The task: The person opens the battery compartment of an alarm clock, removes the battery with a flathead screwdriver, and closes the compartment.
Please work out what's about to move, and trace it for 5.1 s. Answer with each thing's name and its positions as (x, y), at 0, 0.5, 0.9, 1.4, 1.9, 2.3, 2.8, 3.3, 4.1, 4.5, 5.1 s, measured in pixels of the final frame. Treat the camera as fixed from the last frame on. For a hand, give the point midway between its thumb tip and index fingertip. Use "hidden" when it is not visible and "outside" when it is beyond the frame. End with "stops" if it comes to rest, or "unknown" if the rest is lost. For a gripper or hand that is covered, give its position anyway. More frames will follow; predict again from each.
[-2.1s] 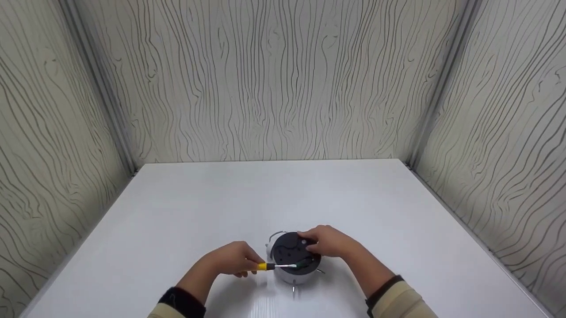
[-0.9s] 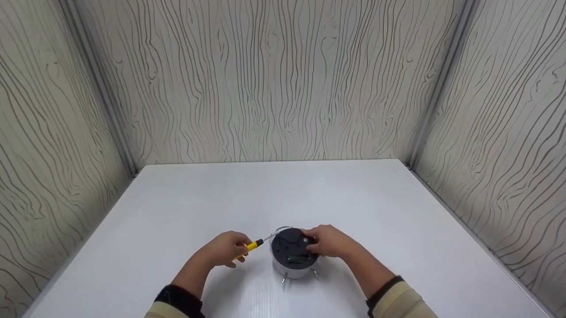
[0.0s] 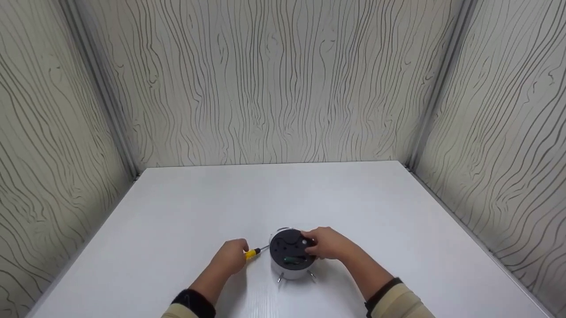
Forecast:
green and black AA battery: (293, 260) (293, 260) (293, 260) (293, 260) (293, 260) (293, 260) (293, 260) (290, 259) (290, 258) (292, 253) (307, 231)
left hand: (254, 264) (254, 269) (255, 269) (279, 256) (294, 258) stops
right hand: (310, 251) (309, 251) (309, 251) (309, 251) (309, 251) (309, 250) (297, 255) (292, 266) (292, 267) (294, 261) (308, 242)

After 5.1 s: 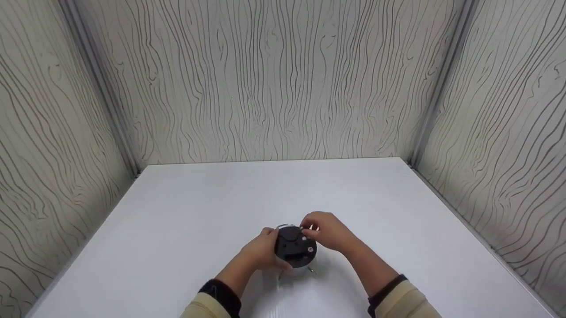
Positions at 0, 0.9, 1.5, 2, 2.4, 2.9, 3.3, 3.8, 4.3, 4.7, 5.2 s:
green and black AA battery: (308, 229) (326, 239) (328, 243) (329, 247) stops
black plastic battery cover: (342, 241) (342, 241) (342, 241) (342, 241) (342, 241) (342, 241) (340, 240) (340, 241) (338, 241) (337, 236) (324, 231)
right hand: (308, 239) (328, 249) (332, 257) (331, 257) (334, 252) (346, 248) (351, 249) (350, 252) (350, 250) (348, 246) (335, 240)

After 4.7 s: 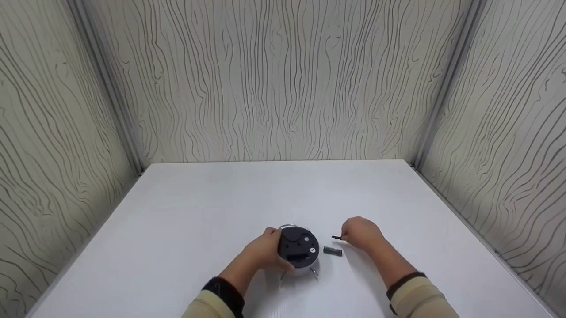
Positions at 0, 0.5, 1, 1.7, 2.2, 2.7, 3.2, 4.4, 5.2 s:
black plastic battery cover: (340, 238) (327, 232) (307, 236) (299, 250) (296, 256) (295, 258) hidden hidden hidden
right hand: (350, 248) (337, 241) (319, 243) (310, 254) (308, 261) (308, 262) (307, 265) (311, 270) (311, 274)

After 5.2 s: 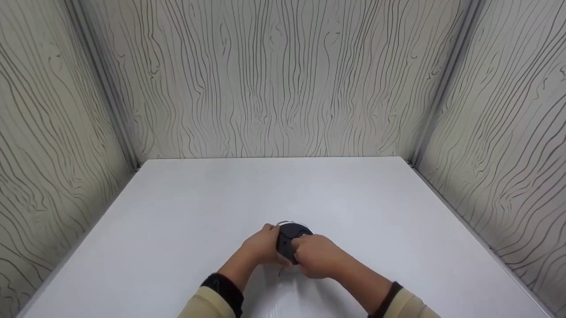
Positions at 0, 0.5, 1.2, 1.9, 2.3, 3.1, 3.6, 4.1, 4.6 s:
left hand: (293, 253) (294, 253) (267, 214) (230, 190) (235, 188) (244, 196) (270, 228) (282, 245) (285, 251)
right hand: (309, 271) (307, 271) (317, 205) (360, 187) (364, 185) (346, 192) (318, 218) (308, 243) (304, 253)

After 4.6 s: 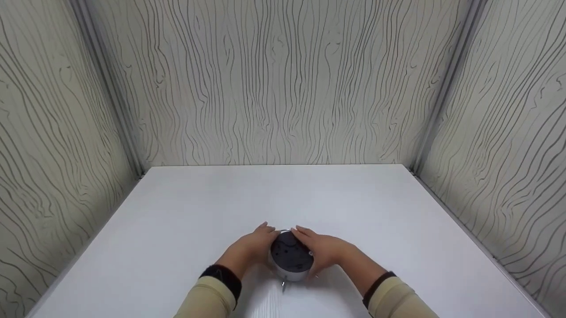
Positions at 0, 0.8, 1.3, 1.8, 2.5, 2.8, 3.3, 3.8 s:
white twin-bell alarm clock with black back: (293, 254) (293, 254) (295, 240) (297, 235) (294, 223) (294, 223) (295, 227) (295, 241)
left hand: (286, 259) (290, 256) (298, 238) (298, 229) (289, 215) (289, 218) (294, 236) (291, 247)
right hand: (305, 261) (301, 259) (304, 246) (304, 236) (308, 230) (309, 227) (311, 220) (315, 235)

